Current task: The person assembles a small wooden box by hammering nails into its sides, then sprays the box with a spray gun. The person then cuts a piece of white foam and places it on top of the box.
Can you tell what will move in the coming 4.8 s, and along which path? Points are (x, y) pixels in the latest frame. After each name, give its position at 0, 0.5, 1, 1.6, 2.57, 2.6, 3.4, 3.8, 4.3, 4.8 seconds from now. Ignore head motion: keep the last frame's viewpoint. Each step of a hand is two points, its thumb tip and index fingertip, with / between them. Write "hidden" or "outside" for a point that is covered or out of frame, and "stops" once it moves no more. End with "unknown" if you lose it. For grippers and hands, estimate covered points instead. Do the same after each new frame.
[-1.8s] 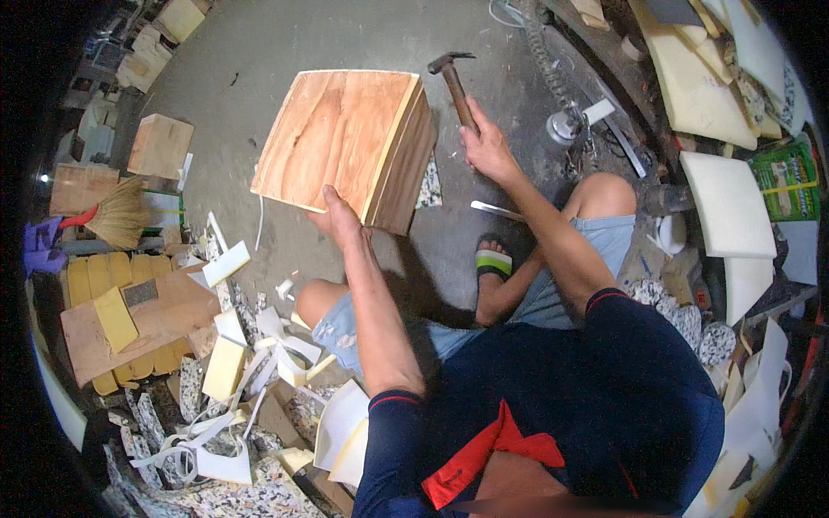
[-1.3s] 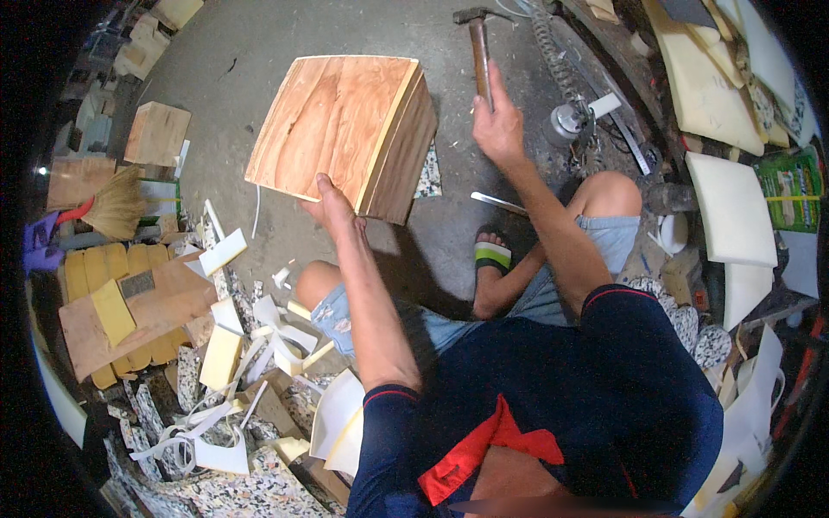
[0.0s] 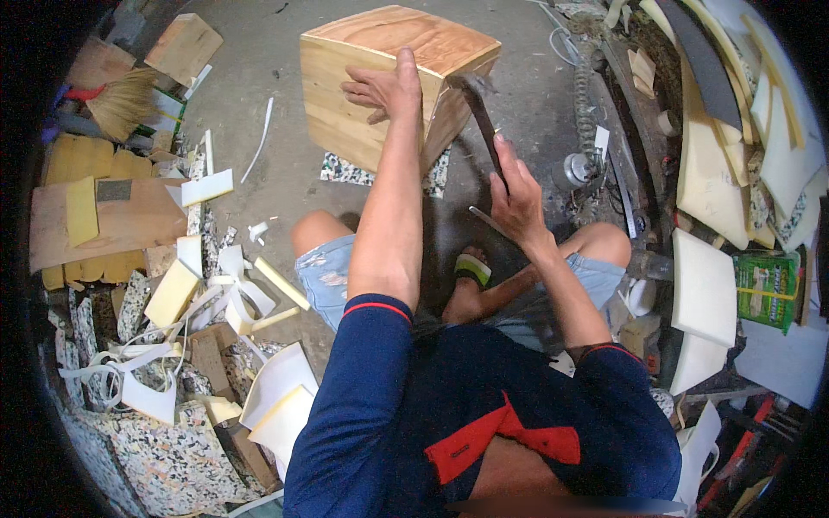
wooden box: (395, 84) (391, 90) (395, 87) (395, 113) (387, 120) (388, 121) (376, 98) (346, 95) (384, 91) (376, 101)
claw hammer: (483, 123) (511, 105) (481, 108) (652, 200) hidden hidden hidden hidden hidden hidden
left hand: (413, 53)/(346, 74) (415, 50)/(346, 69) (412, 51)/(345, 71) (379, 88)/(327, 102) (359, 158)/(329, 161) (360, 158)/(329, 161) (305, 102)/(269, 105) (286, 108)/(273, 117) (301, 110)/(283, 124) (323, 130)/(308, 142)
right hand: (499, 173)/(503, 135) (492, 166)/(512, 124) (489, 167)/(506, 125) (620, 244)/(625, 238) (646, 216)/(643, 221) (636, 198)/(632, 202) (434, 171)/(456, 158) (371, 150)/(416, 128) (520, 204)/(522, 208) (581, 201)/(589, 206)

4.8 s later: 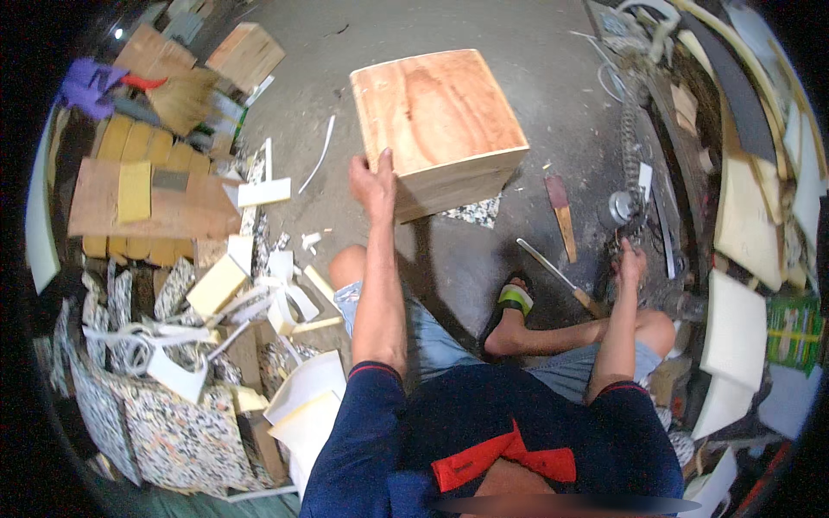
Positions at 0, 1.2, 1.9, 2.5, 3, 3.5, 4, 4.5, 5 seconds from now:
wooden box: (438, 129) (434, 124) (400, 123) (434, 129) stops
metal spray gun with canister: (624, 211) (624, 211) (624, 210) (625, 208) (585, 224) (519, 247) (544, 234) (544, 215) (539, 205)
left hand: (385, 152)/(370, 162) (452, 157)/(412, 169) (340, 156)/(344, 161) (362, 169)/(359, 165) (359, 141)/(359, 145) (328, 181)/(308, 184) (316, 307)/(292, 302) (325, 296)/(303, 290) (329, 294)/(309, 286)
right hand: (624, 237)/(632, 243) (637, 224)/(641, 229) (628, 226)/(633, 231) (630, 222)/(633, 228) (620, 234)/(620, 238) (546, 240)/(550, 230) (545, 217)/(545, 210) (544, 193)/(551, 200) (540, 175)/(548, 187)

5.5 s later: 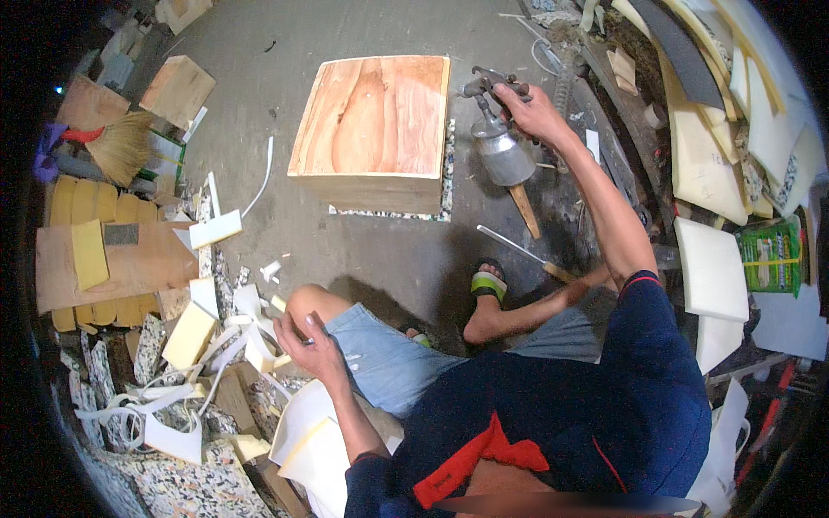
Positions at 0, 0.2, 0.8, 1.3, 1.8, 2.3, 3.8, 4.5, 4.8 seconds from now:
wooden box: (373, 131) (373, 131) (373, 131) (373, 131) (373, 131) (380, 135) (391, 174) (391, 177) (375, 168)
metal spray gun with canister: (500, 129) (502, 115) (482, 96) (460, 106) (469, 159) (505, 192) (488, 240) (502, 203) (530, 220)
right hand: (495, 87)/(503, 108) (493, 72)/(502, 95) (464, 45)/(479, 70) (439, 54)/(460, 79) (451, 102)/(470, 126) (517, 135)/(520, 168) (510, 186)/(499, 210) (519, 134)/(511, 164) (564, 168)/(547, 189)

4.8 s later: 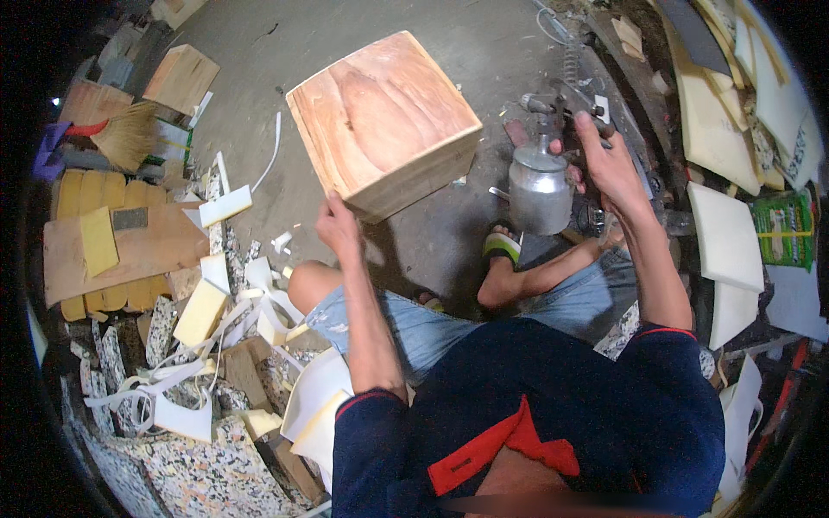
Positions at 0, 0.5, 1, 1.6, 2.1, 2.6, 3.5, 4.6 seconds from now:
wooden box: (383, 127) (371, 131) (349, 152) (341, 158) (338, 163) (328, 163) (332, 161) (334, 148)
metal spray gun with canister: (543, 166) (530, 181) (470, 226) (472, 227) (491, 212) (484, 164) (440, 103) (444, 169)
left hand: (332, 195)/(338, 202) (295, 192)/(308, 193) (267, 218)/(288, 215) (261, 230)/(281, 222) (258, 237)/(277, 230) (256, 241)/(276, 235) (259, 241)/(280, 232) (268, 225)/(284, 220)
right hand: (574, 111)/(558, 135) (557, 145)/(543, 170) (495, 186)/(481, 216) (492, 182)/(484, 208) (500, 181)/(498, 201) (481, 150)/(485, 159) (422, 67)/(439, 93) (446, 135)/(460, 157)

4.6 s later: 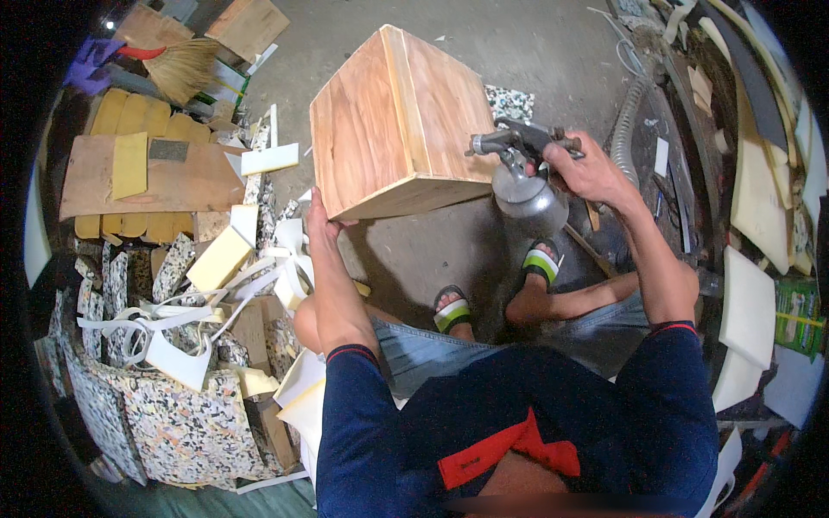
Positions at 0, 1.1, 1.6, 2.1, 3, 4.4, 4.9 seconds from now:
wooden box: (402, 127) (399, 133) (399, 135) (406, 131) (428, 127) (437, 133) (428, 150)
metal spray gun with canister: (525, 179) (538, 154) (549, 177) (551, 225) (695, 188) (688, 236) (688, 236)
left hand: (314, 187)/(330, 186) (309, 189)/(330, 186) (305, 189)/(327, 187) (316, 183)/(333, 182) (345, 153)/(356, 159) (347, 187)/(364, 189) (306, 232)/(337, 205)
right hand: (537, 146)/(541, 170) (545, 124)/(547, 144) (555, 144)/(554, 162) (560, 201)/(559, 213) (701, 202)/(707, 192) (569, 32)/(542, 43) (486, 15)/(464, 31)

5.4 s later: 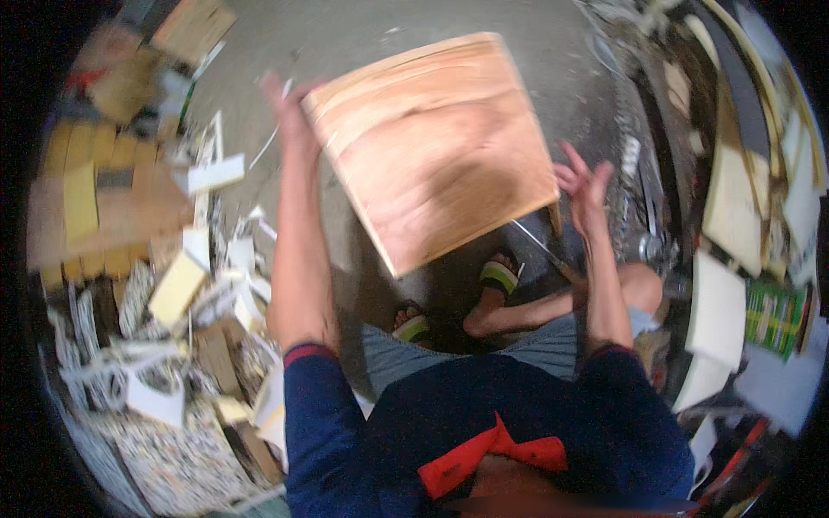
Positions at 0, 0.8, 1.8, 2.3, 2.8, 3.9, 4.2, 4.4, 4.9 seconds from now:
wooden box: (431, 149) (440, 134) stops
small white foam piece: hidden (380, 444) (386, 438) (359, 477) outside outside stops
large white foam sheet with yellowed edge: (337, 463) (337, 463) (337, 463) (337, 463) (337, 463) (337, 463) (329, 457) (329, 452) outside
left hand: (263, 83)/(325, 81) (388, 379)/(394, 384) (417, 417)/(389, 424) (370, 480)/(366, 479) outside (384, 444)/(360, 443) (384, 449)/(366, 451) (378, 451)/(368, 454) outside
right hand: (607, 162)/(560, 146) (576, 163)/(554, 178) (450, 267)/(464, 264) (450, 266)/(461, 264) (447, 264)/(456, 261) (470, 272)/(479, 265) (461, 279)/(469, 271) (461, 286)/(469, 278) (436, 293)/(436, 288)

